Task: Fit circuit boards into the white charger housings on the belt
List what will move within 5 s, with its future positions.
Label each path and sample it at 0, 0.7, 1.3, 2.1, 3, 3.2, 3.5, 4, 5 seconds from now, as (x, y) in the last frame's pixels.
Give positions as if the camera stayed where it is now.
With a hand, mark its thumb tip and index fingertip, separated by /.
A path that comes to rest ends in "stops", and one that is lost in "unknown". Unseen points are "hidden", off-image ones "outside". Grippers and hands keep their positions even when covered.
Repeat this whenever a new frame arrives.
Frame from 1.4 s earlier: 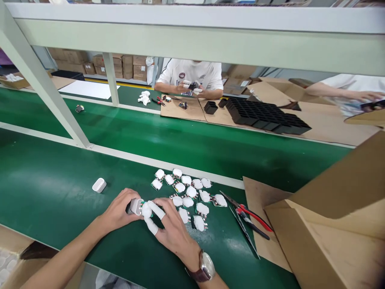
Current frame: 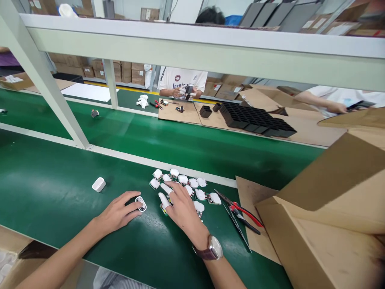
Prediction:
white charger housing: (141, 204) (145, 139) (166, 152) stops
white charger housing: (99, 185) (99, 185) (98, 185) (134, 194) (136, 199) stops
white-capped circuit board: (164, 209) (149, 194) (144, 201) (146, 201) (140, 200) stops
left hand: (137, 210)/(142, 206) (139, 145)/(138, 146) (103, 193)/(106, 176) (134, 200)/(136, 180) (136, 205)/(139, 184) (136, 206)/(139, 185) (136, 205)/(140, 186) (137, 206)/(140, 187) (133, 208)/(139, 184)
right hand: (165, 194)/(162, 191) (156, 204)/(151, 200) (156, 205)/(149, 202) (151, 206)/(146, 195) (147, 207)/(141, 198) (152, 207)/(143, 208) (153, 208)/(146, 212) (153, 207)/(149, 216) (139, 207)/(134, 198)

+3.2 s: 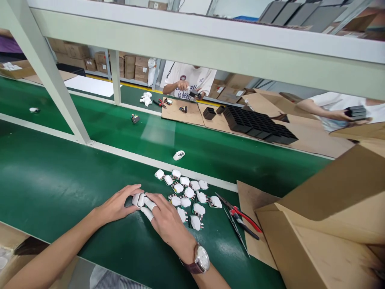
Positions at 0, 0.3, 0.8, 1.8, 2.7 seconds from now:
left hand: (137, 206)/(141, 185) (137, 205)/(142, 186) (138, 206)/(142, 188) (134, 208)/(140, 184) (140, 203)/(141, 207)
right hand: (154, 209)/(145, 209) (154, 209)/(147, 214) (155, 209)/(151, 217) (140, 207)/(136, 198) (162, 210)/(157, 203)

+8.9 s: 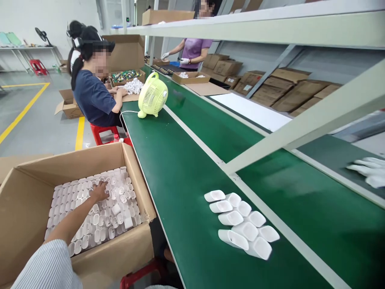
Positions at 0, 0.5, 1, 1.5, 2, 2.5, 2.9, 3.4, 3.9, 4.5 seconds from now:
handful of white charger housings: (102, 189) (101, 172) (191, 184) (231, 210) (229, 204) stops
white charger housing: (233, 238) (233, 238) (233, 238) (233, 238) outside outside outside outside outside outside
left hand: (110, 193)/(108, 183) (103, 181)/(101, 170) (193, 200)/(204, 180) (263, 240)/(252, 217) outside outside outside outside outside outside

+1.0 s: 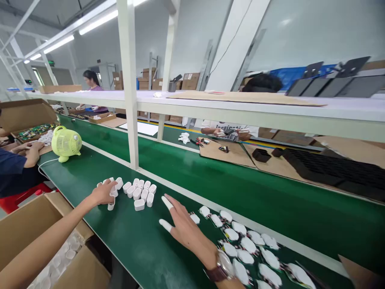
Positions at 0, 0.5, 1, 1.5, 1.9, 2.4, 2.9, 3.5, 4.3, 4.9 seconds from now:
handful of white charger housings: (112, 191) (126, 190) (123, 187) stops
white charger housing: (140, 205) (140, 205) (166, 219) (178, 222) (182, 225) (182, 224) (183, 224) (187, 227) (191, 224) (199, 225)
white-capped circuit board: (194, 218) (194, 218) (191, 224) (198, 228) (191, 228) (186, 229) (186, 228) (185, 232) hidden hidden
left hand: (112, 200)/(118, 183) (133, 193)/(133, 186) (172, 222)/(167, 226) (179, 231)/(183, 207) (183, 234)/(188, 209) (182, 234)/(188, 211) (183, 237)/(188, 213) (182, 241)/(186, 212) (179, 239)/(186, 214) (185, 237)/(188, 241)
right hand: (165, 218)/(162, 196) (207, 225)/(203, 220) (203, 240)/(192, 226) (205, 236)/(202, 221) (200, 239)/(193, 223) (201, 242)/(189, 234) (200, 242)/(193, 246) (185, 241)/(182, 231) (189, 239)/(183, 228) (218, 225)/(212, 212)

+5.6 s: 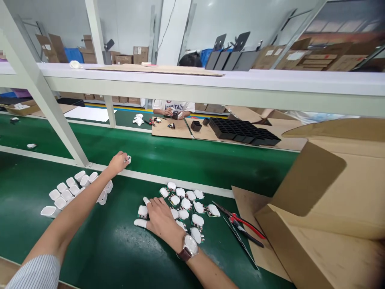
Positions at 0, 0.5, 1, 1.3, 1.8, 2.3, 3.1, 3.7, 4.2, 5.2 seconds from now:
white charger housing: (128, 160) (131, 172) stops
white charger housing: (108, 186) (107, 186) (131, 210) (133, 215) (127, 215) (128, 216) (134, 160) (137, 172) stops
white-capped circuit board: (143, 211) (140, 217) (154, 214) (142, 215) (138, 216) (137, 216) hidden hidden hidden hidden
white charger housing: (102, 197) (102, 197) (102, 197) (102, 197) (102, 197) (102, 197) (102, 197) (101, 196) (132, 209) (128, 221)
white-capped circuit board: hidden hidden hidden hidden hidden (160, 195) (162, 191) (148, 209) (143, 217) (134, 221)
left hand: (129, 162)/(128, 162) (112, 187)/(106, 186) (136, 223)/(134, 195) (136, 221)/(136, 198) (136, 222)/(136, 199) (135, 224)/(139, 205) (134, 164)/(134, 165) (105, 203)/(100, 199) (133, 218)/(136, 204) (138, 227)/(136, 214)
right hand: (138, 217)/(145, 207) (148, 220)/(138, 216) (157, 220)/(155, 208) (147, 222)/(142, 212) (148, 222)/(138, 214) (138, 226)/(135, 218) (164, 202)/(158, 197) (150, 213)/(150, 211) (151, 222)/(143, 215) (139, 227)/(133, 216)

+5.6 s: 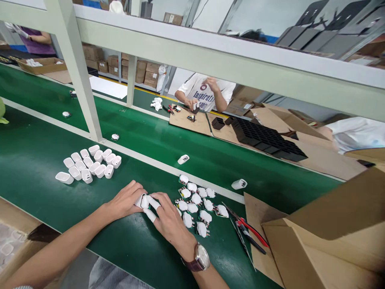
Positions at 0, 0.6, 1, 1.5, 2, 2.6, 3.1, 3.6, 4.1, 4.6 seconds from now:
white charger housing: (140, 201) (142, 201) (143, 204) (145, 203) (153, 204) (159, 140) (176, 150) stops
white charger housing: (109, 171) (109, 171) (109, 171) (109, 171) (109, 171) (109, 171) (109, 171) (112, 175) (142, 187) (139, 193)
white-capped circuit board: (115, 137) (115, 137) (115, 137) (115, 137) (115, 137) (163, 150) (177, 196) (167, 202) (170, 194) (165, 193)
left hand: (147, 207)/(147, 196) (146, 207)/(147, 199) (142, 207)/(140, 201) (140, 208)/(139, 206) (143, 205)/(137, 209) (158, 150)/(158, 144) (156, 196)/(159, 180) (114, 180)/(113, 180) (143, 193)/(146, 182) (145, 202)/(145, 179)
right hand: (151, 209)/(145, 201) (142, 210)/(140, 201) (152, 207)/(145, 199) (148, 204)/(143, 196) (166, 203)/(162, 192) (190, 183)/(189, 181) (176, 195)/(170, 192) (157, 199)/(153, 196) (159, 200)/(158, 193) (162, 197)/(162, 187)

